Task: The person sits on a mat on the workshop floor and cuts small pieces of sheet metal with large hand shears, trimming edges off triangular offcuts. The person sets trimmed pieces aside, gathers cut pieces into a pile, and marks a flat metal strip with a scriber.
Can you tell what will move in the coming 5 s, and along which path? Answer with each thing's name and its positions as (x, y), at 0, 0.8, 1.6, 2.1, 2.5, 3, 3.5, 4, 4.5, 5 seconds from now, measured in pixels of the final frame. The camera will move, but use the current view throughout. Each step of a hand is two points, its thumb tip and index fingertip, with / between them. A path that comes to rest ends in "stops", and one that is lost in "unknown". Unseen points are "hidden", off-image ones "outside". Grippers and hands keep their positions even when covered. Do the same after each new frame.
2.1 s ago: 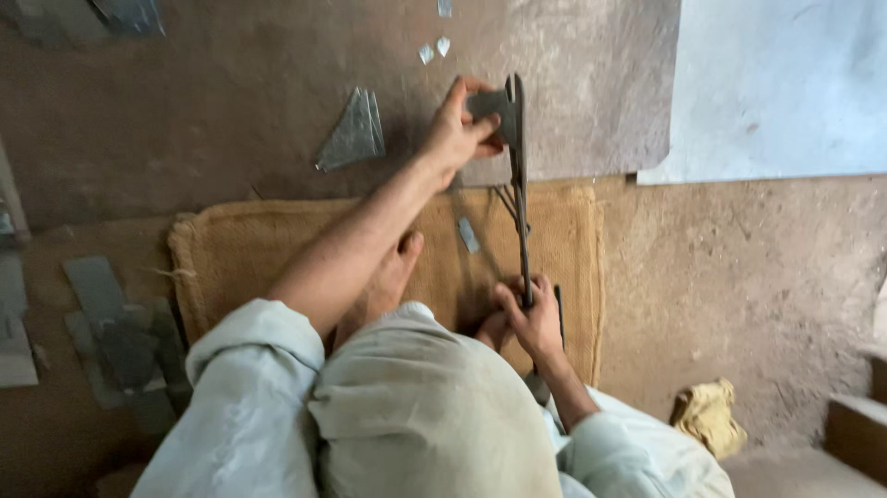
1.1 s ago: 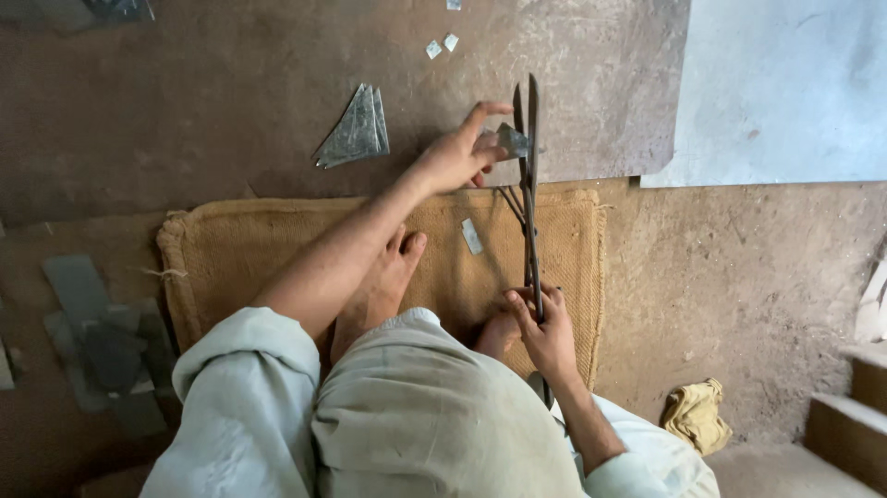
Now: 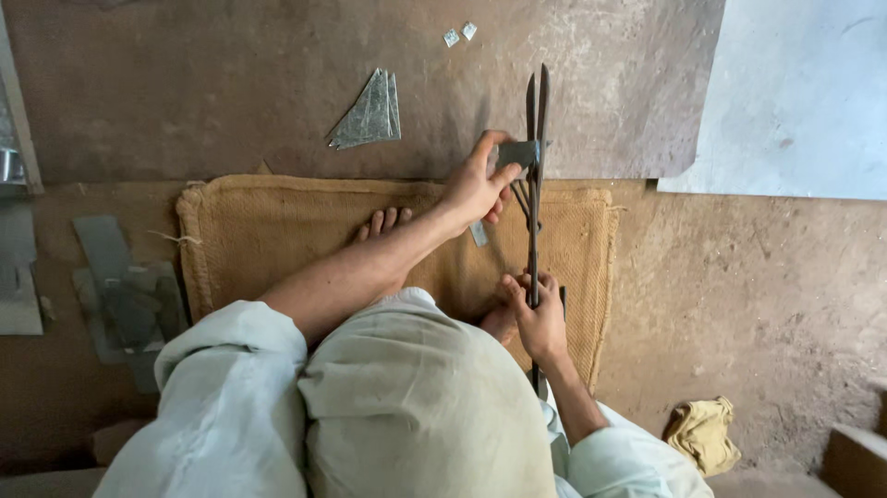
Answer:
notched triangular sheet metal piece: (518, 154) (517, 121) (558, 105) (558, 107) (559, 106) (560, 106) (488, 274) (509, 121) (510, 157) (514, 157)
left hand: (515, 173)/(513, 145) (501, 135)/(506, 106) (530, 135)/(532, 107) (529, 138)/(531, 109) (522, 135)/(531, 109) (524, 142)/(534, 111) (492, 232)/(492, 242) (506, 117)/(514, 107) (518, 142)/(524, 129) (521, 145)/(526, 134)
right hand: (507, 282)/(514, 282) (518, 287)/(517, 275) (520, 289)/(537, 267) (518, 287)/(533, 272) (514, 280)/(524, 276) (518, 286)/(521, 278) (521, 234)/(510, 226) (526, 258)/(554, 246) (500, 290)/(514, 272) (504, 276)/(516, 282)

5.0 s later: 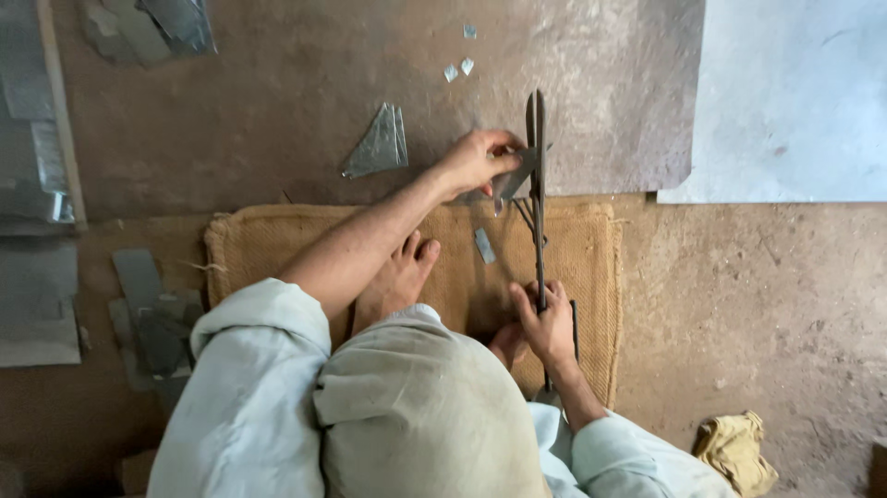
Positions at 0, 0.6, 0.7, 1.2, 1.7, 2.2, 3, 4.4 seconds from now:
notched triangular sheet metal piece: (517, 174) (510, 176) (512, 172) (480, 207) (340, 128) (282, 133) stops
small flat metal strip: (484, 246) (484, 246) (484, 246) (484, 246) (484, 246) (483, 241) (511, 283) (505, 187)
left hand: (523, 162)/(526, 152) (525, 164)/(532, 149) (526, 150)/(531, 133) (484, 186)/(485, 179) (338, 131)/(334, 128) (377, 162)/(363, 120) (531, 166)/(531, 165) (479, 197)/(475, 203)
right hand: (514, 290)/(527, 296) (526, 286)/(530, 285) (533, 283)/(536, 276) (514, 186)/(509, 178) (471, 141)/(497, 126) (478, 240)/(491, 235) (503, 292)/(510, 288) (513, 194)/(517, 188)

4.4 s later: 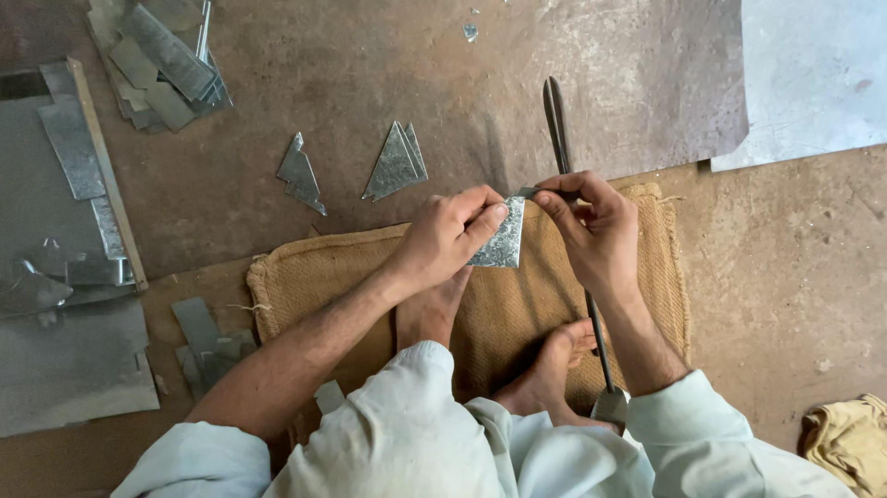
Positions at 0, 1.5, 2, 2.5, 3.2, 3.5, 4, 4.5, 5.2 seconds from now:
triangular sheet metal pieces: (499, 235) (467, 220) (385, 163) (388, 165) (474, 244) (477, 246) (479, 244) (495, 250) (533, 107)
small flat metal strip: (529, 192) hidden (493, 272) stops
left hand: (502, 208)/(500, 213) (465, 216)/(452, 206) (403, 170)/(392, 105) (396, 158)/(379, 125) (481, 254)/(494, 219) (476, 254)/(490, 219) (480, 245)/(472, 229) (478, 280)/(483, 219) (530, 131)/(520, 104)
right hand: (541, 197)/(544, 189) (499, 268)/(500, 266) (496, 280)/(516, 253) (467, 265)/(481, 232) (466, 282)/(481, 225) (471, 285)/(486, 230) (486, 269)/(496, 226) (505, 277)/(515, 234) (574, 327)/(599, 329)

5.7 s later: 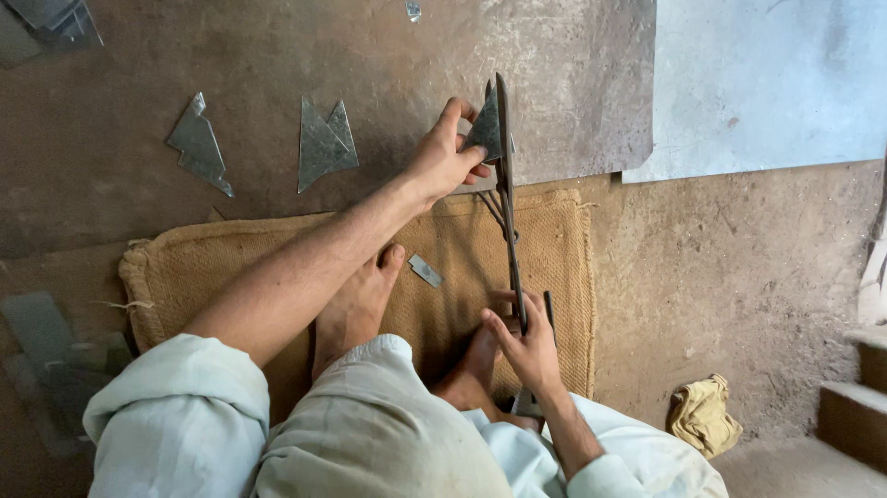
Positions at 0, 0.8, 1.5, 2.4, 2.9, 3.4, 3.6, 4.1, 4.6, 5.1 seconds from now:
triangular sheet metal pieces: (486, 130) (487, 141) (486, 135) (509, 133) (509, 137) (512, 145) (512, 147) (503, 121) (455, 158) (413, 211)
left hand: (482, 150)/(478, 122) (482, 160)/(482, 131) (480, 150)/(476, 147) (490, 126)/(483, 118) (491, 127)/(481, 112) (491, 139)/(482, 125) (494, 141)/(484, 126) (490, 105)/(489, 90) (439, 175)/(418, 182) (401, 211)/(404, 197)
right hand: (487, 316)/(498, 297) (491, 304)/(489, 305) (508, 308)/(498, 305) (503, 309)/(496, 301) (491, 301)/(502, 299) (489, 311)/(491, 302) (489, 304)/(495, 308) (504, 301)/(502, 285) (459, 189)/(465, 185) (415, 255)/(410, 244)

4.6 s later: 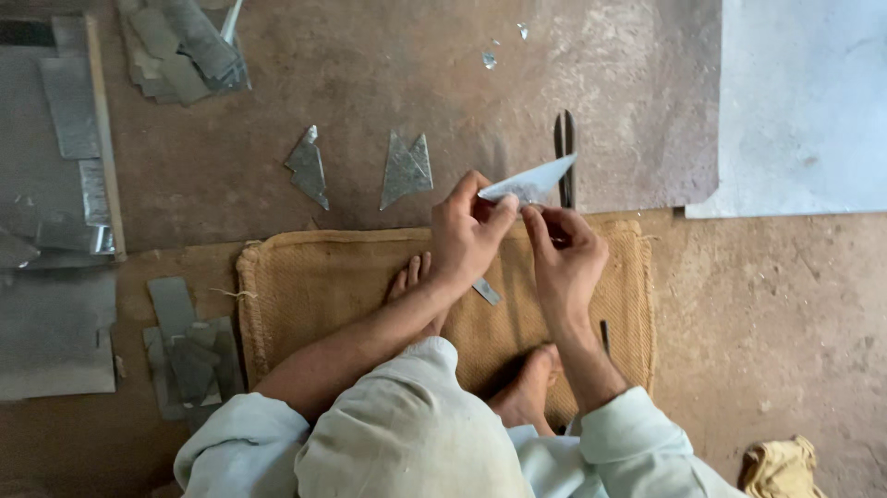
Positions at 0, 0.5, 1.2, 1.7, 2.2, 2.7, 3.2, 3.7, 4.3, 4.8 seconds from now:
triangular sheet metal pieces: (528, 183) (486, 229) (448, 164) (421, 55) (410, 86) (462, 146) (462, 193) (456, 207) (455, 207) (467, 208)
small crumpled metal scrap: hidden hidden hidden hidden (443, 68) (437, 87) stops
left hand: (513, 196)/(494, 202) (475, 229)/(478, 217) (426, 183)/(412, 189) (417, 84)/(407, 96) (408, 114)/(397, 130) (463, 212)/(433, 169) (473, 206)/(468, 161) (452, 205)/(455, 173) (447, 199)/(449, 179) (461, 220)/(457, 179)
right hand: (530, 209)/(535, 207) (485, 268)/(482, 257) (447, 162)/(449, 171) (435, 68)/(440, 73) (437, 75)/(456, 49) (470, 187)/(470, 155) (456, 241)/(465, 185) (459, 252)/(459, 203) (467, 244)/(486, 199) (484, 248)/(494, 220)

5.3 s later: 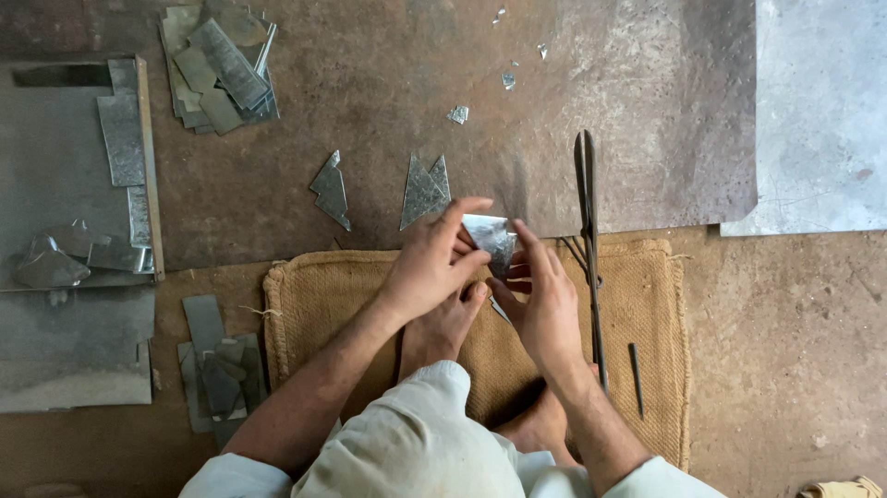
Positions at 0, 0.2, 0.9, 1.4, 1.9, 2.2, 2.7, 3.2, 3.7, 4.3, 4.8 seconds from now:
triangular sheet metal pieces: (492, 241) (502, 239) (493, 261) (502, 257) (491, 249) (510, 240) (554, 111) (567, 170) (565, 171) (566, 180) (576, 175)
left hand: (489, 256)/(488, 205) (496, 261)/(497, 205) (490, 259)/(499, 226) (501, 273)/(494, 219) (487, 250)/(479, 220) (507, 243)/(498, 209) (551, 114)/(541, 79) (566, 177)/(560, 149) (564, 176)/(558, 146) (570, 185)/(564, 157) (577, 182)/(571, 147)
right hand: (494, 282)/(516, 227) (488, 292)/(506, 239) (489, 304)/(494, 255) (505, 288)/(519, 246) (505, 290)/(519, 253) (526, 283)/(537, 254) (560, 363)/(588, 339) (564, 354)/(585, 331) (559, 351)/(567, 337) (568, 348)/(580, 335) (580, 336)/(585, 332)

